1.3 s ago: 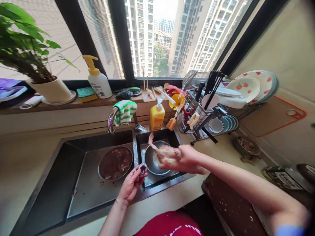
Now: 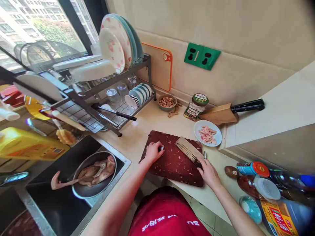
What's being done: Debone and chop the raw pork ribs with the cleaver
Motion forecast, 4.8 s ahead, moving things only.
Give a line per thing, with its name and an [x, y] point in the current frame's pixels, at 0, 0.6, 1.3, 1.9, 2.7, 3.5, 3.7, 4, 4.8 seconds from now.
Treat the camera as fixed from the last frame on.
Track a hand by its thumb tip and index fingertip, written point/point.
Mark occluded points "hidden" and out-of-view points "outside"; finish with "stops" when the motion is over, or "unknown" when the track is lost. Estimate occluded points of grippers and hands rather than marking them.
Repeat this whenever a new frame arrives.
black-handled cleaver: [190, 151] [184, 152] [177, 154] [171, 147] [170, 149] [175, 150] [182, 159] [182, 158] [163, 142]
small dark piece of giblet: [161, 148] [164, 153] [159, 150] [158, 150] [161, 149] [166, 151] stops
left hand: [163, 150]/[162, 147] [162, 154]/[164, 152] [160, 154]/[162, 154] [160, 154]/[162, 155] [161, 151]/[159, 147] [166, 154]/[164, 152] [166, 157]/[164, 151] [165, 156]/[166, 153] [164, 155]/[165, 153]
right hand: [200, 167]/[197, 160] [192, 166]/[189, 164] [186, 171]/[184, 172] [179, 164]/[176, 165] [177, 164]/[176, 165] [179, 163]/[178, 162] [188, 172]/[186, 173] [189, 174]/[187, 176] [171, 157]/[169, 158]

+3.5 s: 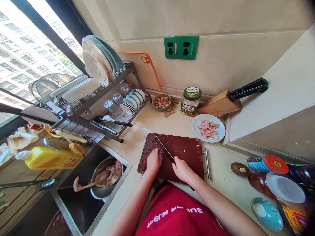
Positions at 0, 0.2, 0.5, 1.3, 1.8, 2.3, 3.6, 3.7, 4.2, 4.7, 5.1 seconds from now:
black-handled cleaver: [166, 151] [174, 160] [173, 159] [156, 145] [167, 155] [167, 159] [176, 166] [180, 170] [183, 180] [185, 178] [173, 174]
small dark piece of giblet: [160, 153] [162, 154] [162, 152] [161, 154] [162, 155] [162, 158] [159, 157] [161, 156] [151, 161] stops
small pale slice of giblet: hidden hidden hidden hidden hidden hidden [188, 169] [190, 170] [192, 177] [190, 175] [182, 169]
left hand: [162, 155]/[161, 153] [163, 158]/[160, 152] [161, 157]/[162, 154] [160, 156]/[162, 154] [161, 159]/[162, 159] [161, 159]/[162, 158] [160, 158]/[161, 158] [160, 156]/[160, 155] [170, 159]/[173, 158] [180, 163]/[182, 160] [184, 170]/[184, 166]
right hand: [174, 163]/[174, 162] [183, 172]/[182, 174] [183, 174]/[182, 176] [166, 158]/[165, 158] [177, 170]/[176, 171] [177, 174]/[176, 176] [194, 179]/[192, 177] [200, 182]/[196, 179] [207, 189]/[201, 185] [202, 184]/[198, 180] [196, 173]/[190, 170]

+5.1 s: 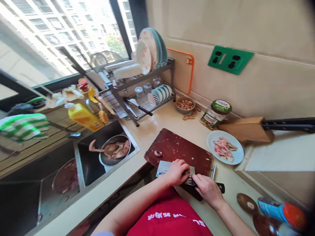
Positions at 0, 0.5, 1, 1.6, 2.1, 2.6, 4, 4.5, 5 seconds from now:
black-handled cleaver: [175, 174] [123, 175] [117, 188] [183, 180] [176, 168] [169, 166] hidden [152, 187] [188, 179]
left hand: [188, 175]/[189, 172] [111, 175]/[114, 168] [64, 171]/[64, 168] [155, 157]/[159, 155] [159, 150]/[161, 152] [158, 149]/[158, 150] outside unknown
right hand: [198, 183]/[192, 178] [139, 173]/[133, 174] [134, 197]/[129, 191] [179, 202]/[185, 198] [181, 185]/[182, 183] [175, 181]/[173, 182] unknown

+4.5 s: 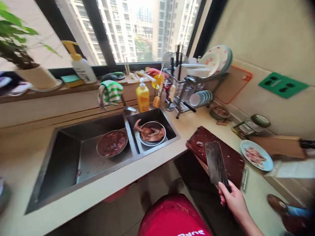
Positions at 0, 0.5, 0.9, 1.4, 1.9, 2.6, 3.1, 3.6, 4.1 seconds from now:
black-handled cleaver: [217, 165] [237, 170] [232, 157] [222, 151] [211, 143] [214, 140] [217, 145] [213, 141] [210, 140]
small dark piece of giblet: [200, 144] [200, 144] [207, 147] [206, 147] [206, 146] [205, 145] [204, 145] [204, 146] [203, 144]
right hand: [219, 183]/[221, 186] [242, 185]/[238, 186] [242, 171]/[237, 175] [233, 164]/[230, 166] [222, 154]/[220, 156] [222, 150]/[220, 152] [229, 157]/[226, 158] [225, 154]/[223, 156] [218, 150]/[216, 151]

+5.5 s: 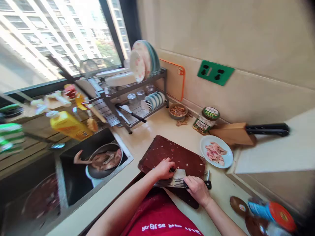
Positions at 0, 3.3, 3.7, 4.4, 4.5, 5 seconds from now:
whole raw chicken: [105, 160] [65, 164] [50, 170] [64, 153] [65, 152] [46, 159]
black-handled cleaver: [175, 180] [149, 168] [149, 168] hidden hidden hidden
left hand: [174, 174]/[176, 170] [58, 166]/[61, 166] [35, 189]/[46, 185] [58, 179]/[65, 177] [59, 177]/[69, 171] [29, 167]/[59, 154]
right hand: [191, 186]/[186, 182] [109, 197]/[115, 196] [68, 168]/[62, 171] [58, 163]/[63, 154] [60, 161]/[64, 154] [63, 165]/[65, 162]

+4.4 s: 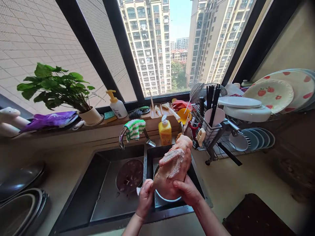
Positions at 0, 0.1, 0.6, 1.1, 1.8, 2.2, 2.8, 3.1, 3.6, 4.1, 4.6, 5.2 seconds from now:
whole raw chicken: [173, 169] [175, 169] [168, 173] [161, 178] [160, 182] [158, 186] [154, 185] [155, 186] [155, 186] [155, 189] [151, 181] [151, 164]
left hand: [156, 188]/[157, 186] [159, 187]/[161, 181] [159, 175]/[167, 166] unknown
right hand: [175, 184]/[171, 169] [176, 183]/[172, 169] [175, 187]/[168, 176] [169, 188]/[165, 181] [175, 174]/[172, 176] [180, 169]/[178, 171] [170, 173]/[167, 174] [173, 171]/[171, 173] [172, 172]/[169, 174] [170, 172]/[167, 173] [176, 183]/[178, 187] [169, 187]/[164, 200]

